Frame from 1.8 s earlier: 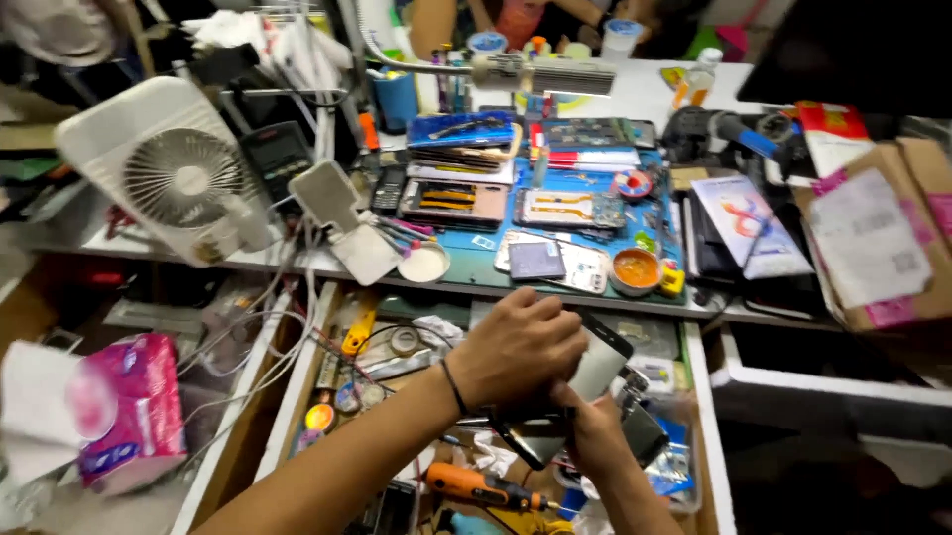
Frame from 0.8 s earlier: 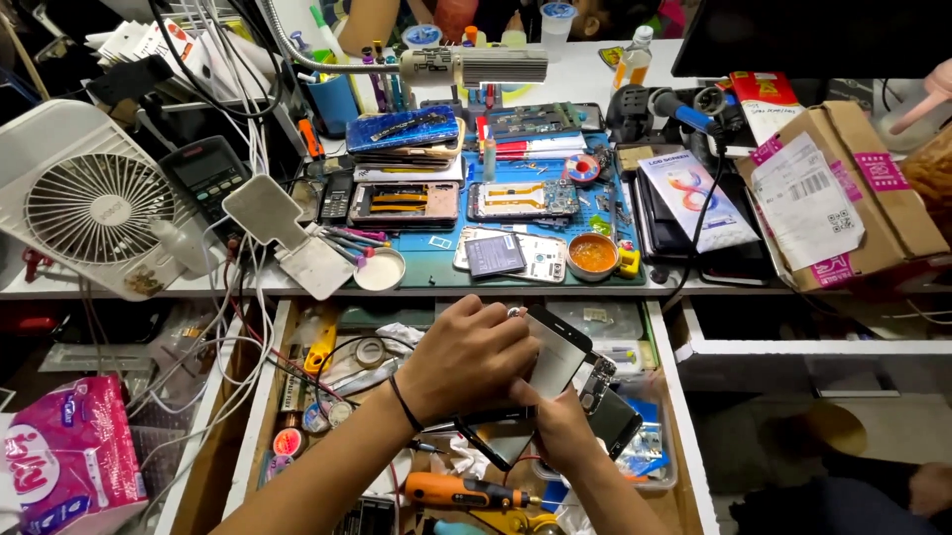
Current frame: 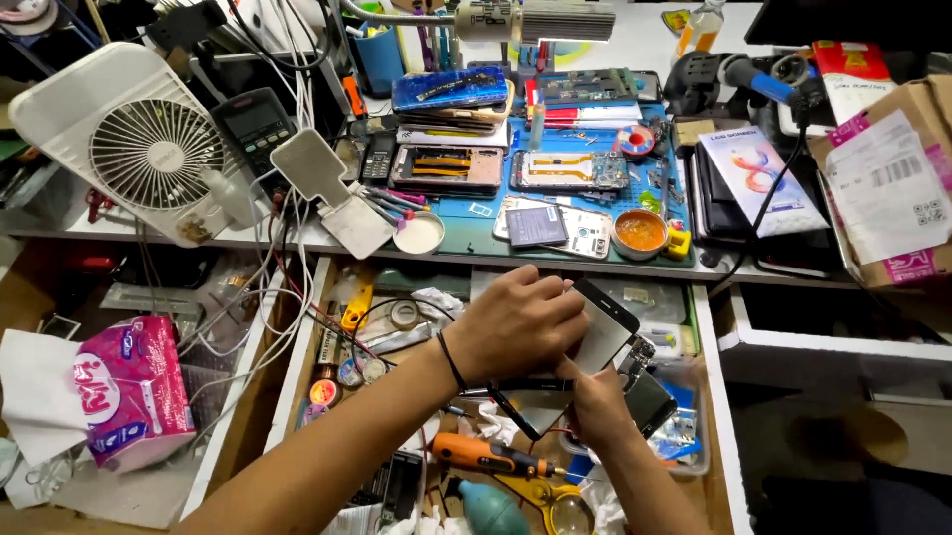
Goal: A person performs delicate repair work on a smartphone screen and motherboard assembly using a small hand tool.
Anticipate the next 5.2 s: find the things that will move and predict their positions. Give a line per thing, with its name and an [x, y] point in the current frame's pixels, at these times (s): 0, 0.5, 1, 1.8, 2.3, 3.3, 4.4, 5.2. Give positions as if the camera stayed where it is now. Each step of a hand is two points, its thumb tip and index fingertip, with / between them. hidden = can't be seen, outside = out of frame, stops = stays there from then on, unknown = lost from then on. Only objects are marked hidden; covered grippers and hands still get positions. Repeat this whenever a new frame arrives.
left hand: [573, 315]/[559, 331] [565, 318]/[563, 319] [571, 322]/[558, 329] [568, 318]/[566, 318] [571, 317]/[555, 333] [577, 338]/[584, 331] [596, 328]/[579, 320] [579, 325]/[580, 323]
right hand: [548, 354]/[552, 347] [545, 355]/[545, 329] [546, 352]/[549, 326] [554, 355]/[552, 324] [552, 356]/[556, 326] [550, 362]/[549, 337] [543, 373]/[545, 335] [557, 363]/[562, 320]

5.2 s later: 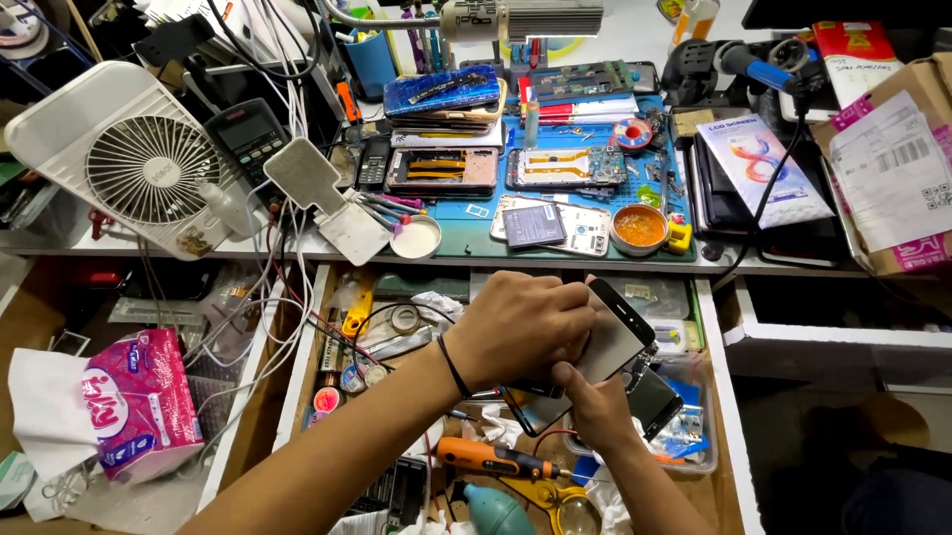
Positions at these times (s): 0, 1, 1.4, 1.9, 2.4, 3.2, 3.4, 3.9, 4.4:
left hand: [577, 325]/[577, 323] [586, 318]/[574, 317] [586, 325]/[575, 321] [581, 309]/[568, 321] [584, 310]/[568, 316] [587, 327]/[574, 326] [573, 312]/[564, 321] [569, 300]/[555, 312] [458, 237]/[455, 248]
right hand: [556, 364]/[562, 320] [593, 340]/[566, 342] [593, 340]/[560, 340] [588, 339]/[564, 346] [593, 340]/[564, 342] [587, 342]/[557, 369] [583, 344]/[560, 361] [585, 348]/[559, 355] [585, 346]/[538, 330]

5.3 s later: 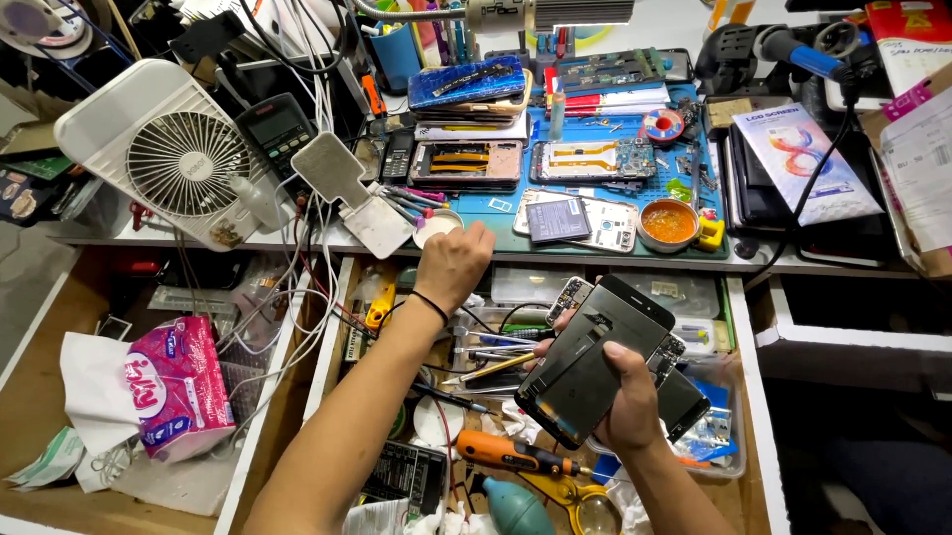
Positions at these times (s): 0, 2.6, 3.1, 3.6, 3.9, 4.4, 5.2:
smartphone screen and motherboard assembly: [598, 360] [591, 368] [594, 370] [593, 364] [592, 374] [591, 379] [604, 364]
right hand: [609, 343]/[561, 322] [601, 351]/[557, 335] [603, 352]/[552, 341] [593, 352]/[546, 334] [597, 353]/[553, 360] [601, 352]/[545, 364] [612, 346]/[576, 338]

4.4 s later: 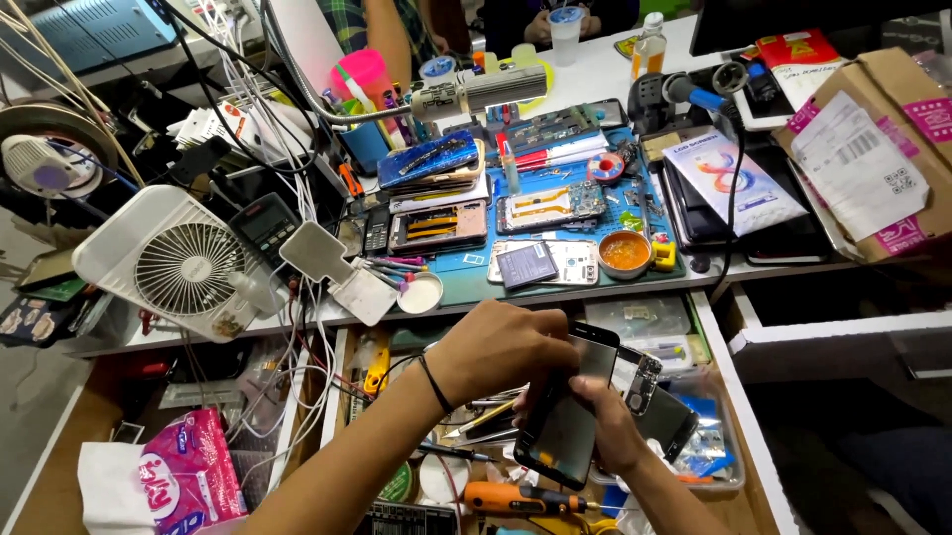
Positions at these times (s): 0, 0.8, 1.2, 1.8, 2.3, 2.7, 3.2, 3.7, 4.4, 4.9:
smartphone screen and motherboard assembly: [570, 403] [581, 387] [595, 375] [599, 367] [590, 366] stops
left hand: [555, 359]/[567, 361] [578, 346]/[574, 346] [598, 350]/[580, 350] [597, 343]/[574, 367] [581, 346]/[572, 354] [592, 352]/[580, 342] [578, 343]/[568, 364] [582, 344]/[565, 352] [565, 332]/[563, 333] [594, 341]/[575, 346]
right hand: [574, 376]/[528, 396] [589, 370]/[558, 368] [590, 366]/[568, 366] [584, 367]/[571, 371] [571, 376]/[561, 363] [571, 376]/[561, 390] [573, 381]/[568, 388] [567, 370]/[550, 353] [570, 380]/[579, 406] [589, 374]/[580, 386]

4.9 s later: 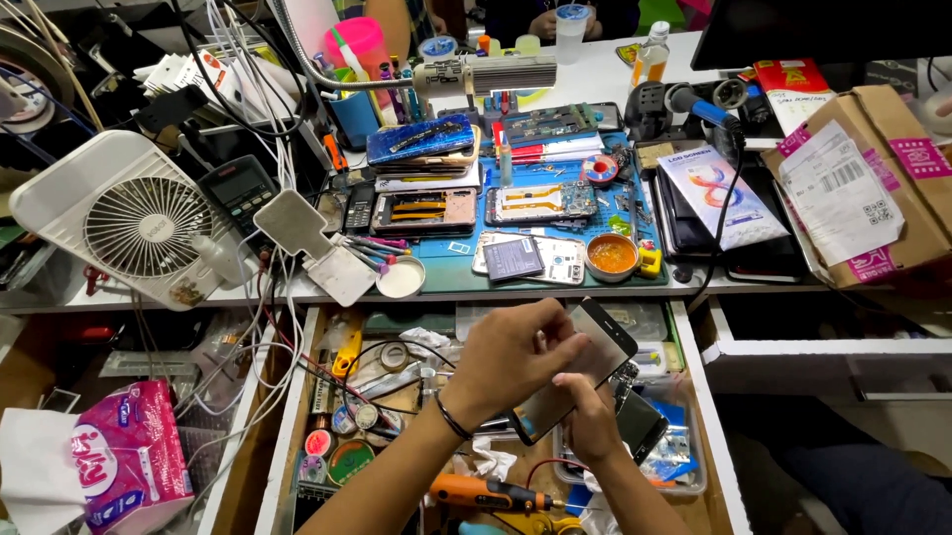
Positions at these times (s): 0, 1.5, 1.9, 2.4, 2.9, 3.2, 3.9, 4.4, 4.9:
left hand: [588, 343]/[567, 348] [558, 342]/[559, 346] [558, 337]/[563, 340] [560, 340]/[559, 339] [563, 340]/[558, 335] [562, 341]/[556, 337] [408, 256]/[424, 222] [408, 252]/[428, 231] [412, 250]/[427, 233]
right hand: [570, 377]/[559, 388] [550, 384]/[555, 401] [561, 386]/[554, 401] [557, 384]/[552, 393] [555, 380]/[561, 387] [555, 384]/[560, 386] [557, 375]/[535, 342] stops

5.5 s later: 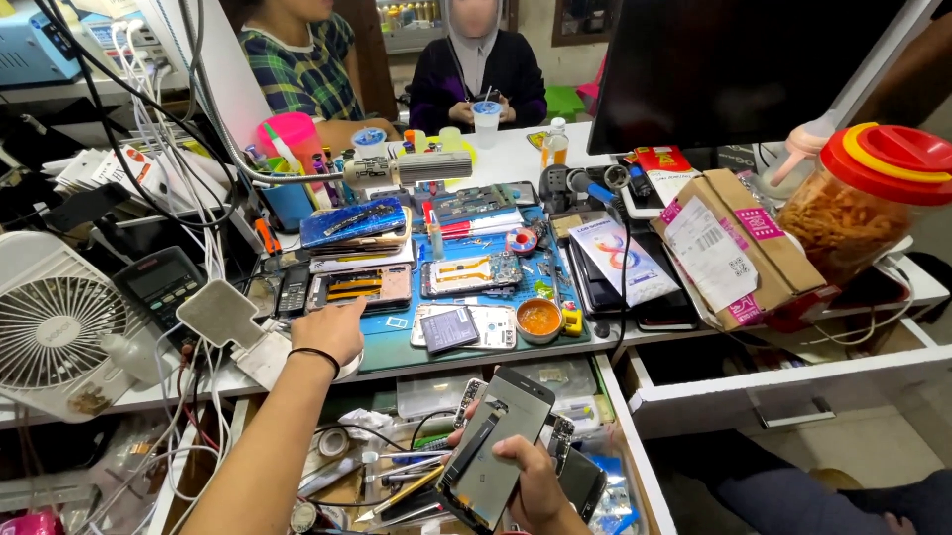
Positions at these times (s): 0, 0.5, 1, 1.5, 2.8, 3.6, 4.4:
smartphone screen and motherboard assembly: [498, 446] [496, 449] [494, 449] [495, 450] [488, 462] stops
left hand: [343, 330]/[360, 311] [343, 329]/[362, 307] [343, 329]/[362, 310] [410, 344]/[426, 320] [488, 415]/[478, 411] [481, 418]/[482, 422] [486, 418]/[485, 420]
right hand: [494, 440]/[468, 414] [492, 441]/[466, 414] [491, 447]/[465, 415] [490, 450]/[464, 418] [486, 456]/[476, 445] [481, 457]/[445, 455] [483, 460]/[446, 453]

